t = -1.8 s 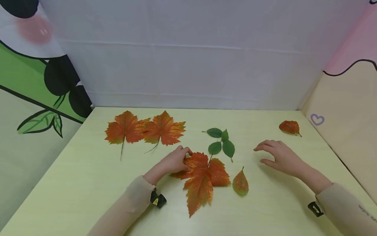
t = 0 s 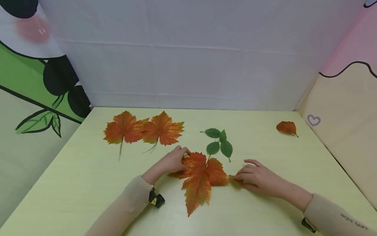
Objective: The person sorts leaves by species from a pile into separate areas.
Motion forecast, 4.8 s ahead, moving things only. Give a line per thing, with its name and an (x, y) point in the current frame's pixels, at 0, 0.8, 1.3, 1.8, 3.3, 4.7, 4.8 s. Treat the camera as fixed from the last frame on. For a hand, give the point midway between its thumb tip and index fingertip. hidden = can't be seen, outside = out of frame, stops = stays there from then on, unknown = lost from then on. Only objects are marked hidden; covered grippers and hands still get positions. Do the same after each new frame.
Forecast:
small orange-green oval leaf: (236, 181) (236, 179) (236, 175) (244, 158) (267, 131) (278, 128) (278, 128)
right hand: (232, 181) (233, 180) (236, 177) (245, 160) (264, 130) (277, 127) (277, 127)

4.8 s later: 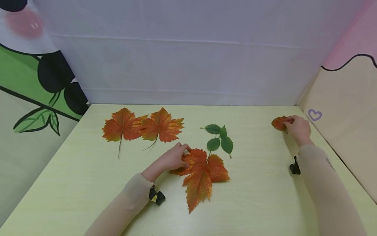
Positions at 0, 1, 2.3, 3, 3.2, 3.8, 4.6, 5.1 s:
broad green oval leaf: (227, 145) (227, 145) (227, 144) (229, 143) (229, 141) (241, 143) (262, 140) (280, 139)
right hand: (278, 122) (257, 129) (220, 148) (224, 147) (227, 145) (241, 142) (263, 139) (280, 138)

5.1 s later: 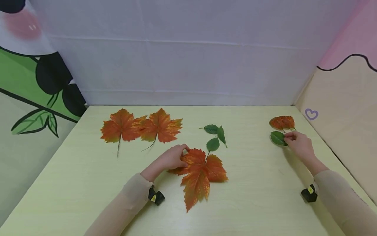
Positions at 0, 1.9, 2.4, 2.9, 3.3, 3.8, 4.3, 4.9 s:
broad green oval leaf: (278, 138) (301, 143) stops
right hand: (278, 137) (302, 142) (273, 134) (243, 135) (225, 136) (216, 133) (215, 135) (218, 133)

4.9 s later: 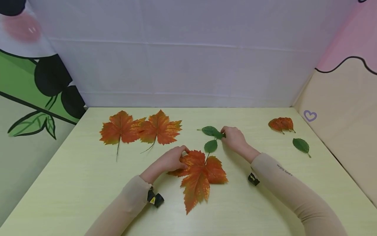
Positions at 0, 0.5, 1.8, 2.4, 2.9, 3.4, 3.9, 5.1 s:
narrow green leaf: (219, 135) (221, 134) (226, 137) (230, 134) (246, 137) (262, 142) (283, 145) (289, 146)
right hand: (217, 135) (221, 134) (224, 137) (228, 135) (245, 136) (263, 143) (284, 149) (287, 151)

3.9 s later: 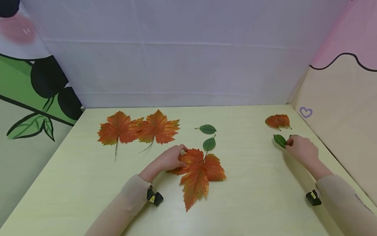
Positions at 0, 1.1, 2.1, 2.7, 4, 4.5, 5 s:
rounded green leaf: (209, 144) (209, 144) (209, 144) (208, 144) (223, 137) (242, 137) (257, 141)
right hand: (281, 145) (284, 147) (217, 140) (203, 144) (222, 134) (240, 135) (255, 139)

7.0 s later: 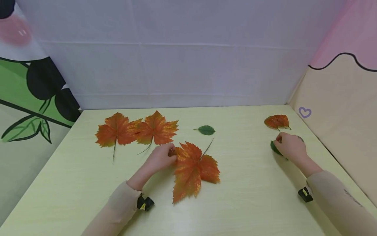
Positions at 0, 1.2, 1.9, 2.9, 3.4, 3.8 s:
small green oval leaf: (206, 130) (206, 130) (206, 130) (217, 127) (230, 128) (242, 129)
large orange maple leaf: (194, 167) (195, 165) (192, 161) stops
right hand: (269, 142) (205, 130) (205, 131) (216, 125) (228, 125) (239, 126)

